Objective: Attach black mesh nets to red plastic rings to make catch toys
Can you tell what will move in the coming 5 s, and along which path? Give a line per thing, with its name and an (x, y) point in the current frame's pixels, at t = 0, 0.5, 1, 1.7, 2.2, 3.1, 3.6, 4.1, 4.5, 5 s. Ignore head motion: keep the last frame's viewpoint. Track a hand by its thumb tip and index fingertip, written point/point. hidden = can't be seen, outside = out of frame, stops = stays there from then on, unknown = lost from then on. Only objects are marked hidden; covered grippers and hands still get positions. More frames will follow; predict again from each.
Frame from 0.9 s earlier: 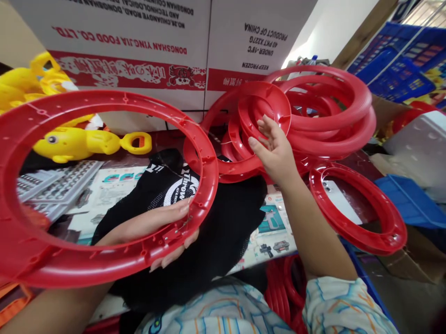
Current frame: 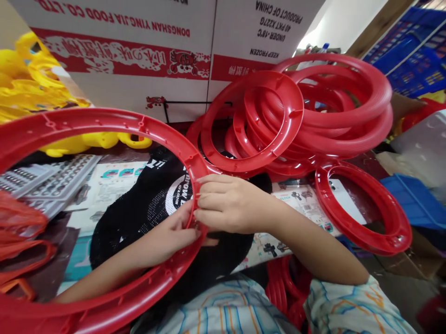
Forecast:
large red plastic ring: (84, 221) (81, 221) (73, 212) (102, 221) (94, 213) (104, 201) (111, 194) (124, 194) (128, 190) (124, 201)
thin pale string: (198, 199) (212, 191) (235, 208) (276, 199) (264, 171) (245, 165) (239, 169) (249, 164) (245, 166) (244, 166)
left hand: (208, 228)/(210, 207) (205, 233)/(210, 217) (204, 232)/(205, 215) (200, 230)/(200, 223) (202, 235)/(204, 215) (198, 246)/(200, 206) (194, 245)/(201, 207) (204, 222)/(208, 210) (209, 224)/(210, 225) (207, 229)/(214, 220)
right hand: (197, 213)/(205, 216) (221, 218)/(233, 212) (253, 208)/(266, 212) (393, 206)/(399, 203) (246, 259)/(264, 216) (205, 214)/(203, 214) (203, 217)/(200, 219) (203, 211)/(204, 214) (203, 209)/(205, 217) (199, 213)/(207, 220)

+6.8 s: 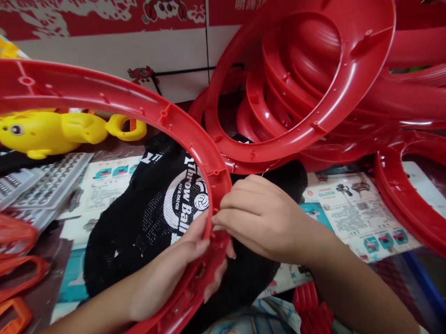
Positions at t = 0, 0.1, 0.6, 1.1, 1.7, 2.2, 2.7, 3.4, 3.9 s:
large red plastic ring: (91, 206) (95, 206) (97, 217) (97, 237) (102, 231) (99, 225) (98, 220) (103, 223) (90, 250)
thin pale string: (273, 167) (274, 168) (276, 165) (274, 168) (281, 168) (281, 170) (284, 173) (288, 174) (284, 176)
left hand: (216, 234)/(229, 237) (223, 241)/(227, 236) (221, 250)/(226, 232) (222, 238)/(219, 225) (223, 245)/(224, 234) (222, 247)/(222, 231) (218, 248)/(225, 241) (224, 257)/(219, 221) (212, 246)/(207, 207)
right hand: (220, 216)/(221, 225) (219, 217)/(225, 225) (222, 212)/(223, 217) (213, 221)/(223, 228) (221, 213)/(226, 218) (214, 218)/(225, 223) (219, 215)/(220, 223) (220, 213)/(222, 221) (214, 225)/(221, 231)

